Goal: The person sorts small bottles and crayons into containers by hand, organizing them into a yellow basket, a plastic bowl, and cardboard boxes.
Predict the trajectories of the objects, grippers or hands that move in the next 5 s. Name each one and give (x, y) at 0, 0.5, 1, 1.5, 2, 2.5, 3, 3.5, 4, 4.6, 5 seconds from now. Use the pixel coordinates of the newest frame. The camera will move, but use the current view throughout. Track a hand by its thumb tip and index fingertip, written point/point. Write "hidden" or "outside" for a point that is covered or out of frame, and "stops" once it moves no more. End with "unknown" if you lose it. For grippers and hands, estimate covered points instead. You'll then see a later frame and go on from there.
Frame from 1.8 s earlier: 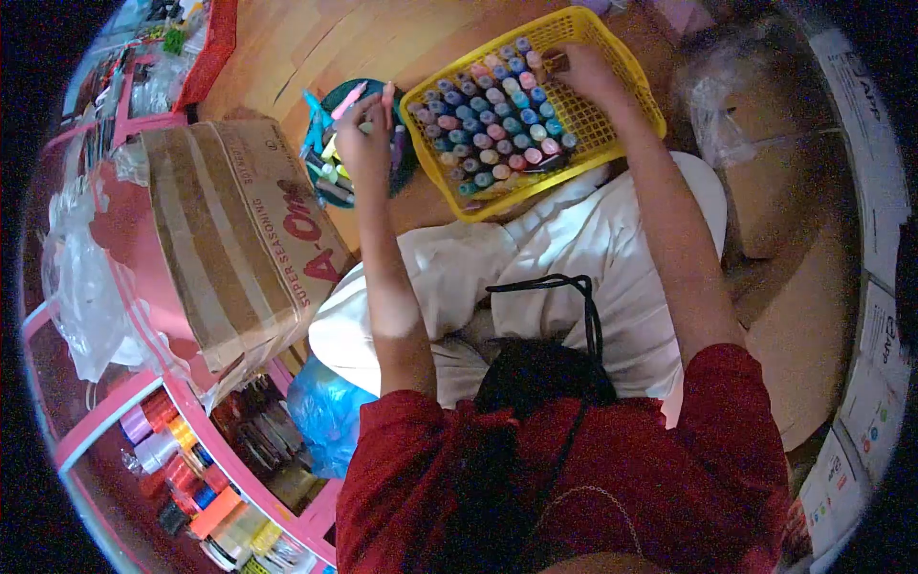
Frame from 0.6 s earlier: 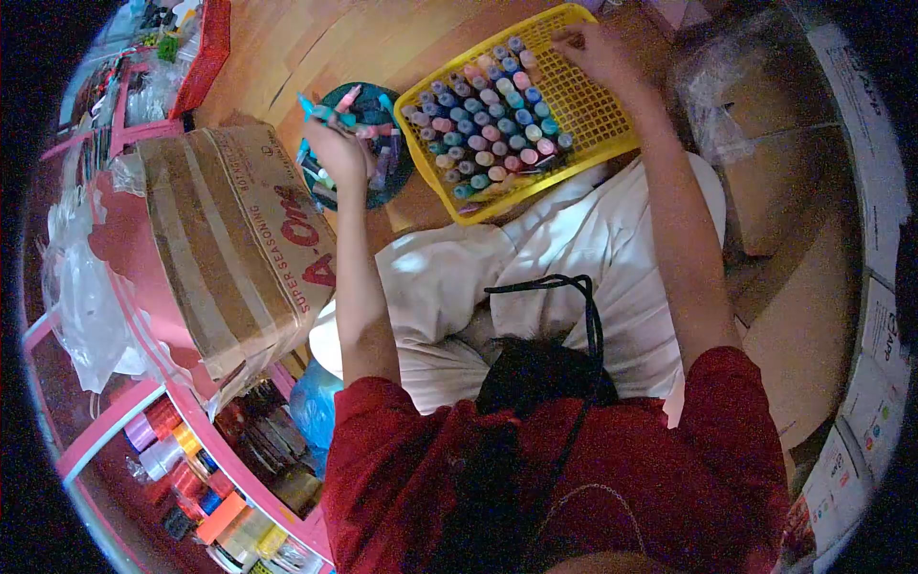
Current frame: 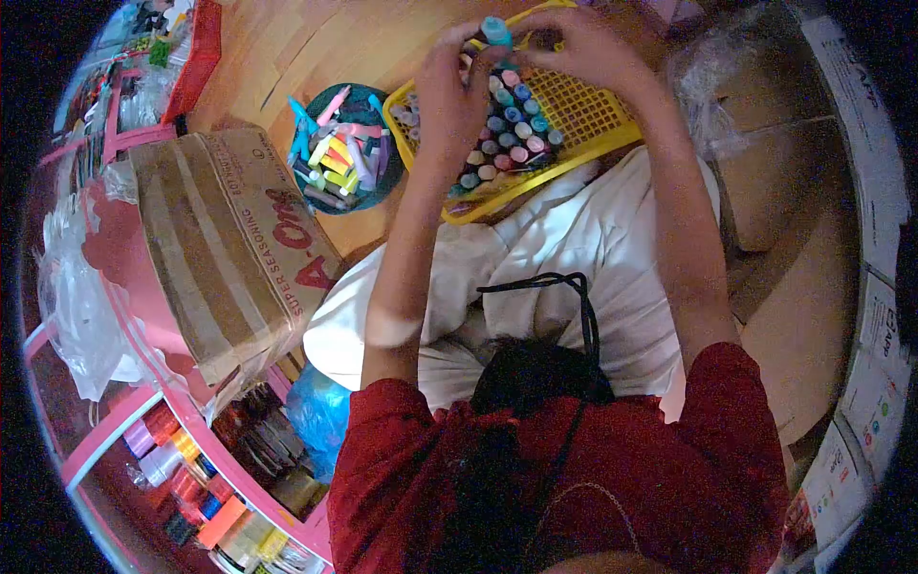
teal marker: (496, 34) (534, 68) stops
gray marker: hidden hidden hidden hidden hidden (282, 119) (527, 65) (538, 78) stops
left hand: (492, 50)/(482, 34) (435, 77)/(433, 73) (409, 96)/(407, 90) (375, 134)/(374, 129) (321, 146)/(312, 134) (290, 117)/(283, 104) (508, 74)/(513, 51) (483, 87)/(490, 76) (474, 92)/(481, 81) (455, 97)/(463, 86) (320, 111)/(324, 103)
right hand: (519, 55)/(507, 31) (546, 82)/(537, 57) (543, 80)/(535, 55) (540, 81)/(535, 57) (553, 78)/(547, 50) (544, 44)/(549, 28) (541, 90)/(535, 59) (552, 96)/(548, 66) (547, 98)/(541, 67) (551, 100)/(542, 72) (572, 78)/(569, 54)

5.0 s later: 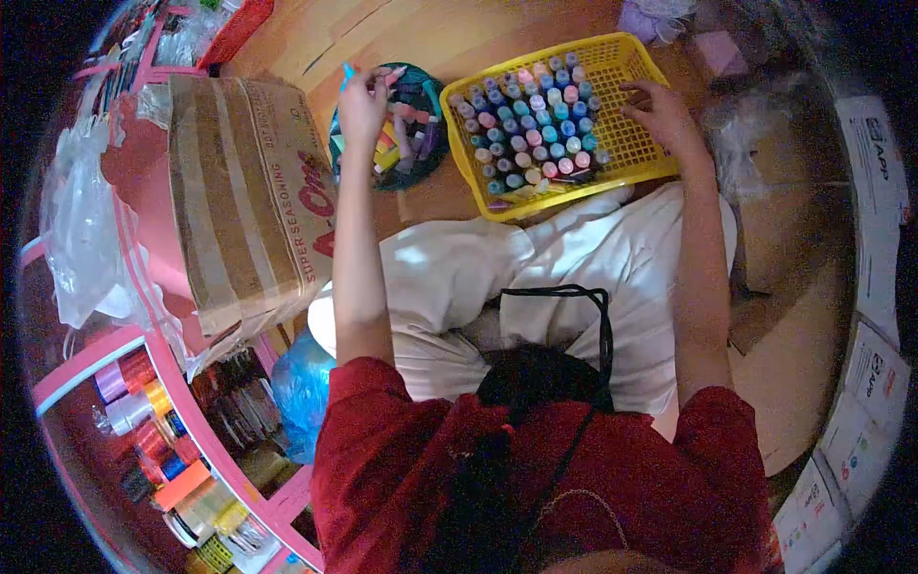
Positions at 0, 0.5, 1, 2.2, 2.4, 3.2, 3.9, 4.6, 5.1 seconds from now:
lavender marker: hidden hidden (361, 89) (607, 118) stops
pink marker: (390, 77) (390, 77) (390, 77) (390, 77) (390, 77) (390, 77) (390, 77) (382, 76) (630, 118)
left hand: (381, 81)/(386, 75) (375, 101)/(378, 96) (350, 89)/(349, 73) (578, 117)/(582, 109) (574, 116)/(580, 107) (411, 95)/(408, 85) (390, 86)/(379, 77) (375, 76)/(370, 67) (608, 130)/(610, 102)
right hand: (625, 107)/(625, 85) (616, 98)/(618, 79) (619, 77)/(617, 61) (614, 122)/(611, 111) (607, 130)/(607, 109) (620, 135)/(627, 115) (618, 115)/(625, 104) (622, 86)/(622, 74) (625, 145)/(630, 125)

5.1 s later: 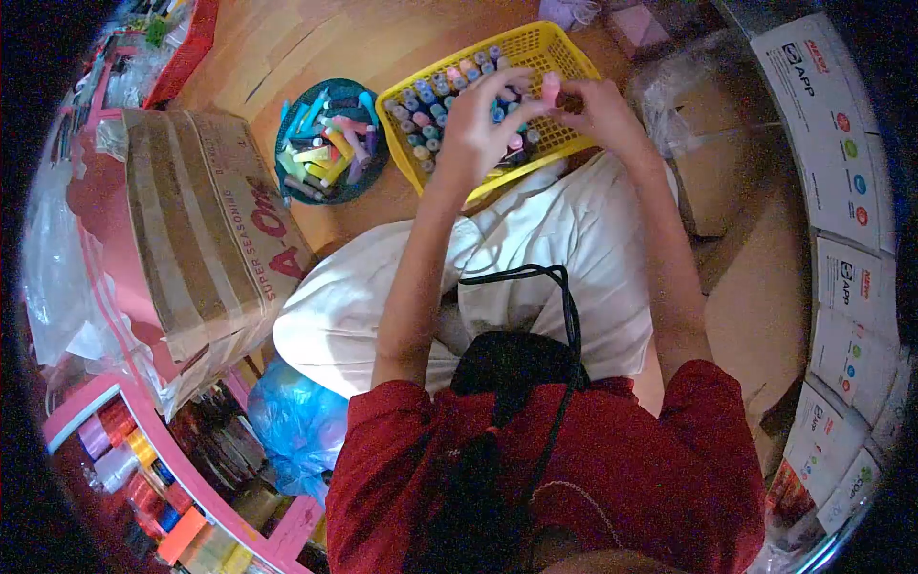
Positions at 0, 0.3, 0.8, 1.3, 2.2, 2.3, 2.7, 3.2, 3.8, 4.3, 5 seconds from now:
pink marker: (551, 90) (542, 109) (536, 117) stops
teal marker: (369, 108) (369, 108) (369, 108) (369, 108) (342, 97) (347, 95) (545, 85) (580, 96) (547, 129) stops
left hand: (531, 101)/(529, 77) (470, 115)/(475, 106) (456, 122)/(463, 112) (349, 129)/(352, 124) (350, 117)/(331, 121) (358, 112)/(344, 114) (540, 99)/(520, 88) (529, 139)/(537, 122) (529, 141)/(538, 121) (529, 141)/(538, 120) (413, 106)/(404, 94)
right hand: (551, 118)/(554, 99) (553, 115)/(550, 109) (547, 119)/(542, 111) (548, 129)/(545, 109) (558, 76)/(558, 57) (552, 75)/(550, 45) (546, 97)/(530, 66) (571, 111)/(582, 97) (558, 128)/(551, 118) (552, 131)/(544, 117) (577, 114)/(575, 95)

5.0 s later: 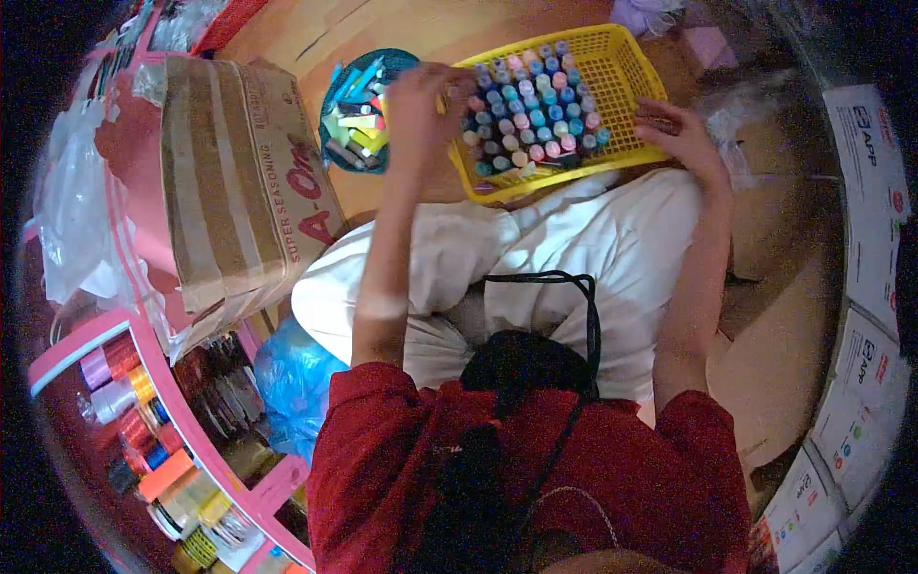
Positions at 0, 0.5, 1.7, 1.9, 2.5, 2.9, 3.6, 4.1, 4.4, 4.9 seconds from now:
salmon pink marker: (408, 97) (402, 98) (600, 49) (593, 55) (578, 47) stops
pale mauve marker: hidden hidden hidden hidden hidden hidden hidden hidden (390, 57) (608, 31)
left hand: (469, 91)/(461, 77) (401, 97)/(397, 85) (545, 84)/(549, 73) (530, 87)/(536, 77) (437, 90)/(442, 81) (353, 80)/(355, 72) (368, 83)/(363, 77) (416, 101)/(400, 96) (405, 66)/(402, 62) (605, 33)/(595, 12)
right hand: (638, 129)/(638, 108) (651, 95)/(646, 87) (590, 63)/(595, 60) (586, 63)/(588, 59) (588, 60)/(595, 54) (612, 49)/(620, 40) (621, 45)/(631, 39) (623, 46)/(628, 40) (619, 38)/(621, 31) (599, 55)/(603, 38)

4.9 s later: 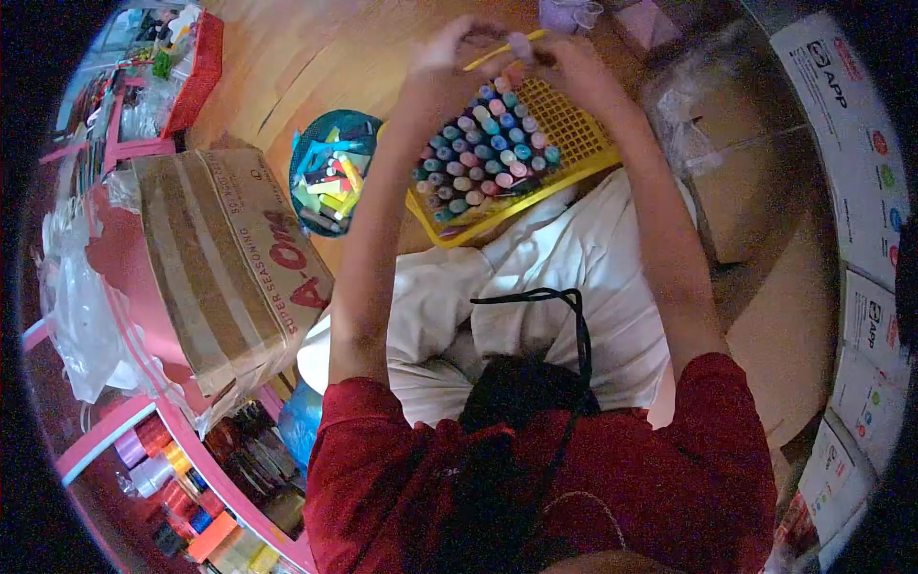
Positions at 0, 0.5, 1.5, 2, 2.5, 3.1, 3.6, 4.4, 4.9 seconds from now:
pale mauve marker: (521, 47) (517, 70) stops
turquoise marker: hidden hidden hidden (300, 164) (307, 160) (353, 143) (531, 60) (529, 90) (525, 90)
left hand: (513, 54)/(499, 34) (486, 96)/(488, 85) (443, 112)/(448, 104) (338, 168)/(331, 164) (322, 159)/(315, 150) (337, 147)/(338, 137) (489, 69)/(492, 50) (385, 136)/(391, 126) (305, 176)/(304, 172)
right hand: (525, 71)/(526, 51) (541, 77)/(536, 73) (531, 86)/(535, 76) (541, 88)/(546, 68) (539, 82)/(545, 67) (556, 45)/(560, 33) (539, 89)/(539, 63) (545, 94)/(540, 86) (556, 105)/(561, 85)

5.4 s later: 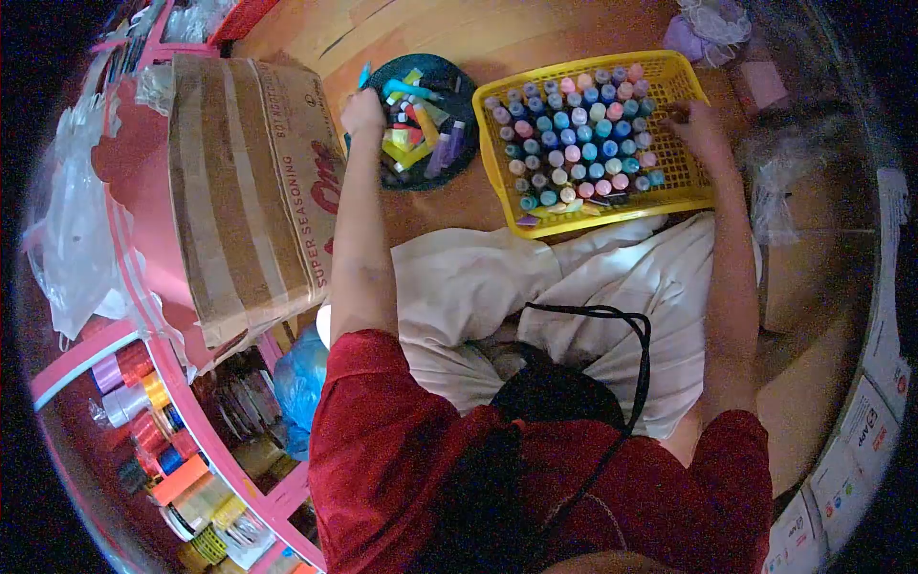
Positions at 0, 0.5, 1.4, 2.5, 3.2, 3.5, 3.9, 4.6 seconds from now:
blue marker: (361, 89) (398, 82) (662, 116) (653, 121) stops
dark gray marker: hidden hidden hidden hidden hidden hidden (377, 168) (345, 158)
left hand: (374, 102)/(368, 100) (408, 87)/(400, 83) (598, 93)/(607, 94) (425, 87)/(427, 82) (413, 112)/(398, 101) (377, 133)/(368, 125) (365, 157)/(350, 151) (332, 153)/(315, 149)
right hand: (667, 123)/(676, 110) (693, 97)/(700, 90) (668, 120)/(673, 115) (668, 133)/(670, 108) (670, 121)/(672, 102) (672, 120)/(678, 103) stops

